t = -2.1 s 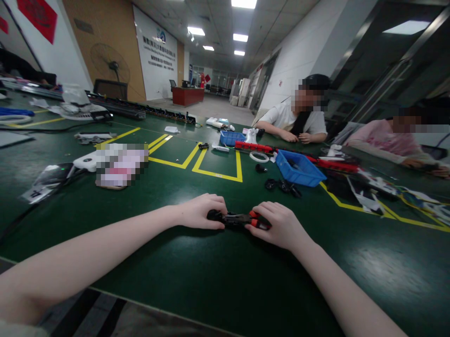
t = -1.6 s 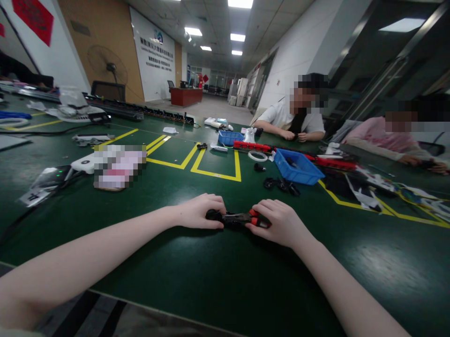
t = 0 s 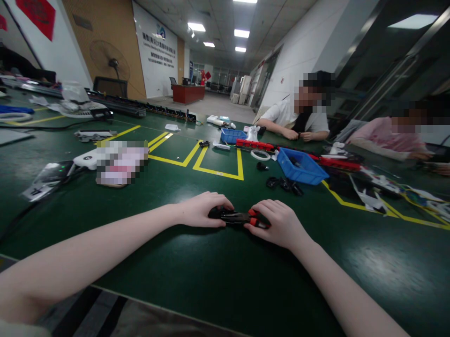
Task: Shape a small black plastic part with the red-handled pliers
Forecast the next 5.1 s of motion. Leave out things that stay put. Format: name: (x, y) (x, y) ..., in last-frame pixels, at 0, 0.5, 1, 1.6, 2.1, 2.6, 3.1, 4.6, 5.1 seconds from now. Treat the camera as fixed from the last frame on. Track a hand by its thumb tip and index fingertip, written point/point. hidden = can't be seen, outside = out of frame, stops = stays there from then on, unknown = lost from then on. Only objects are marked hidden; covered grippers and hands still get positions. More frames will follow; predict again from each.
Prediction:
red-handled needle-nose pliers: (251, 218) (252, 218) (253, 218) (252, 218) (254, 218) (252, 218) (259, 207) hidden (261, 212)
small black plastic part: (223, 215) (223, 215) (223, 215) (222, 215) (224, 215) (224, 217) (228, 213) (239, 208) (234, 210)
left hand: (224, 226)/(233, 211) (225, 226)/(234, 212) (225, 226)/(234, 212) (225, 225)/(235, 212) (223, 225)/(230, 215) (224, 223)/(227, 220) (223, 218)/(225, 215) (232, 206)/(235, 210) (228, 208)/(231, 210)
right hand: (247, 223)/(252, 214) (248, 223)/(253, 214) (249, 223)/(253, 213) (248, 223)/(253, 215) (251, 223)/(255, 215) (250, 224)/(254, 215) (256, 213)/(259, 203) unknown

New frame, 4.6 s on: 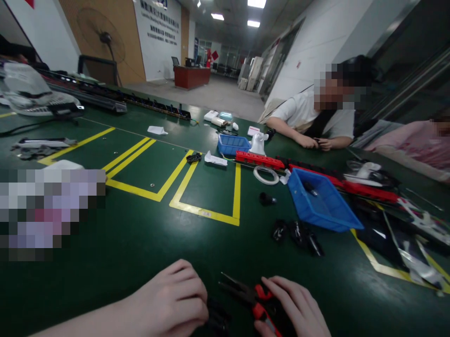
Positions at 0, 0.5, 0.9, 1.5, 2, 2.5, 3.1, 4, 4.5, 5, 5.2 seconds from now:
red-handled needle-nose pliers: hidden (253, 294) (248, 285) (251, 291) (262, 281) (258, 293) (264, 291) (255, 315) (254, 315) (256, 314) (259, 318)
small black plastic part: (213, 316) (205, 314) (205, 322) (201, 282) (210, 279) (214, 283) (210, 291) (206, 301) (205, 302) (204, 302) (205, 309)
left hand: (201, 312)/(205, 323) (197, 309)/(201, 313) (194, 310)/(203, 314) (197, 284)/(206, 282) (206, 280)/(210, 277) (205, 278)/(212, 279) (210, 307)/(217, 288) (204, 330)/(209, 305) (203, 330)/(208, 307) (202, 326)/(209, 308) (201, 333)/(209, 315)

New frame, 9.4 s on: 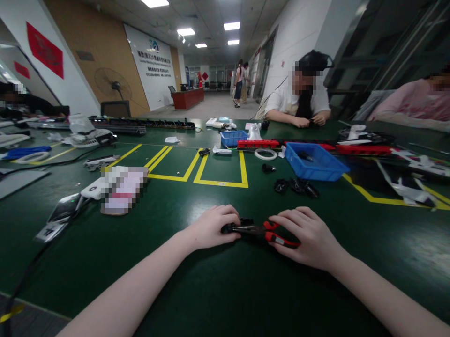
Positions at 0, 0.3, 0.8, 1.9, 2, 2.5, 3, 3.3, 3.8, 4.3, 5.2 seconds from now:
left hand: (239, 236)/(239, 230) (238, 237)/(238, 230) (237, 235)/(237, 228) (235, 228)/(237, 228) (235, 227)/(237, 227) (234, 228)/(236, 228) (234, 228)/(236, 228) (235, 229)/(237, 228) (237, 235)/(238, 228) stops

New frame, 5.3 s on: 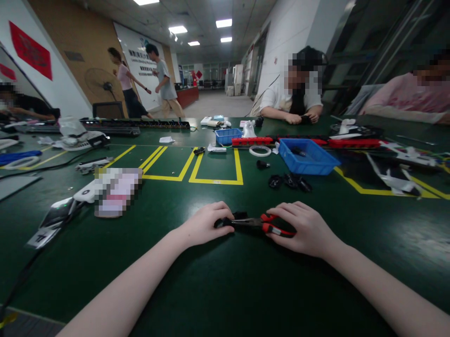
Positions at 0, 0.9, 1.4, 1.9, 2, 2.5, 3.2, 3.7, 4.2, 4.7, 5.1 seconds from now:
left hand: (232, 230)/(234, 224) (233, 233)/(235, 224) (235, 237)/(234, 226) (231, 236)/(228, 231) (232, 236)/(228, 231) (225, 238)/(228, 226) (231, 238)/(232, 228) (230, 238)/(232, 229) (230, 236)/(232, 227) (230, 236)/(231, 230) (233, 239)/(232, 230)

